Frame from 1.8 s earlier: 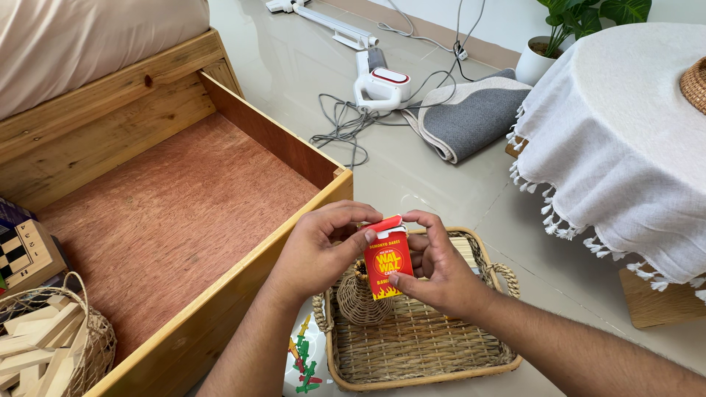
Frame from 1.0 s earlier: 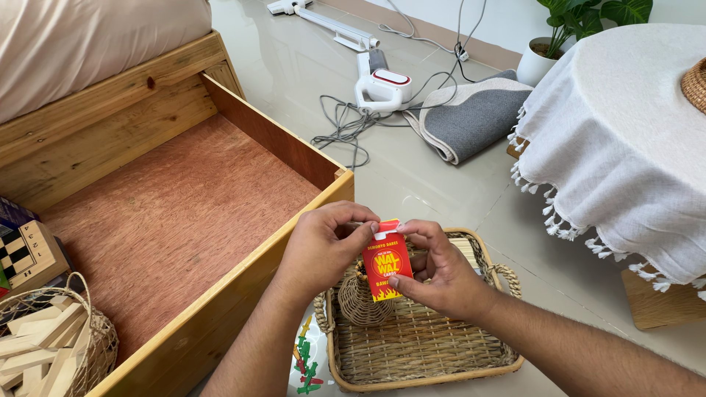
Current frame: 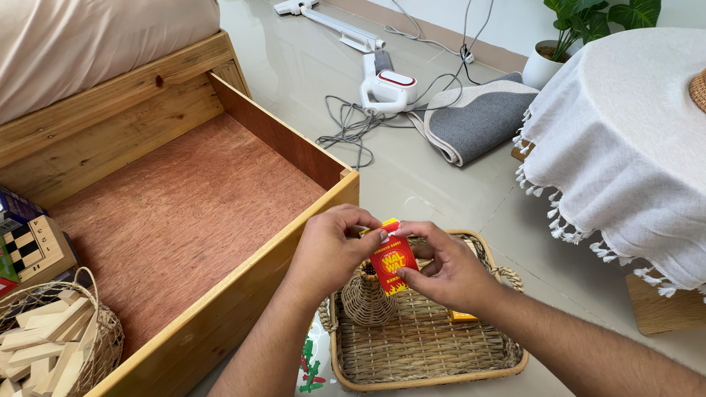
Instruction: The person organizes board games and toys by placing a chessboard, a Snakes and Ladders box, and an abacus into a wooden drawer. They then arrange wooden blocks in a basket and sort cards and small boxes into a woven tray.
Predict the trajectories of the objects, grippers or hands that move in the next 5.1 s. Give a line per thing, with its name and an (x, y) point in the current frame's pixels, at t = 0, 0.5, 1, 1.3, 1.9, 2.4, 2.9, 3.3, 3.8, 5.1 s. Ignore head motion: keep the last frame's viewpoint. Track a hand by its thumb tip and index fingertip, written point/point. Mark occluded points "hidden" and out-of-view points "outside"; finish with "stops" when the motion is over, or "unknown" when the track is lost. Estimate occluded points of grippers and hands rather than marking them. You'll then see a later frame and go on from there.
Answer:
red and yellow card box: (393, 260) (393, 262) (394, 271) (395, 274) (395, 282) (427, 306) (464, 330) (476, 337) (476, 333) (475, 317)
left hand: (382, 235)/(378, 232) (380, 234)/(378, 232) (376, 238)/(374, 241) (376, 236)/(377, 247) (380, 252)/(373, 255) (413, 291)/(410, 288) (439, 383)/(435, 380) (435, 372)/(429, 370) (466, 340)/(459, 343) (467, 330)/(464, 308)
right hand: (403, 274)/(394, 233) (401, 253)/(392, 237) (393, 251)/(391, 249) (394, 252)/(392, 250) (392, 259)/(391, 255) (421, 285)/(413, 273) (473, 349)/(469, 335) (495, 326)/(491, 313) (509, 339)/(503, 324) (487, 312)/(490, 310)

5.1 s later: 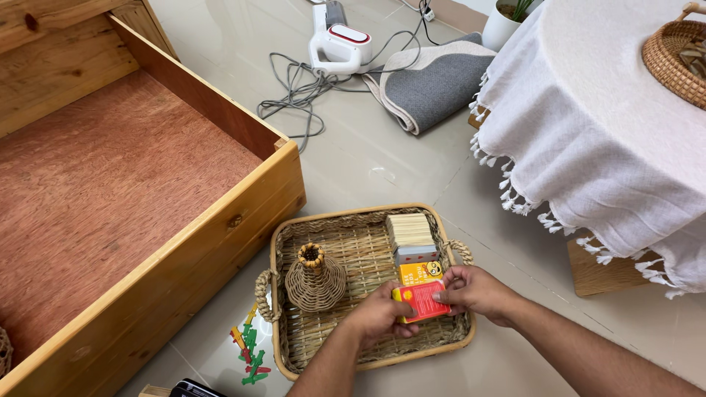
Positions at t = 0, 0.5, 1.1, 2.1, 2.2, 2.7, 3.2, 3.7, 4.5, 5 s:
red and yellow card box: (422, 301) (421, 299) (428, 304) (422, 315) stops
small wicker bottle: (314, 280) (314, 280) (314, 280) (314, 280) (314, 280) (310, 288) (330, 269) (359, 223) (343, 247) (330, 249)
left hand: (415, 316)/(413, 292) (413, 328)/(411, 284) (409, 325)/(417, 303) (371, 363)/(377, 350) (367, 363)/(375, 347) outside/(209, 386) outside/(205, 393) outside/(204, 392) outside/(203, 389) outside/(199, 389)
right hand: (436, 294)/(439, 291) (441, 297)/(437, 282) (439, 311)/(438, 306) (462, 274)/(456, 267) (460, 273)/(457, 264) (301, 285)/(284, 246) (364, 245)/(359, 221) (415, 214)/(413, 194) (360, 243)/(354, 211) (373, 238)/(386, 221)

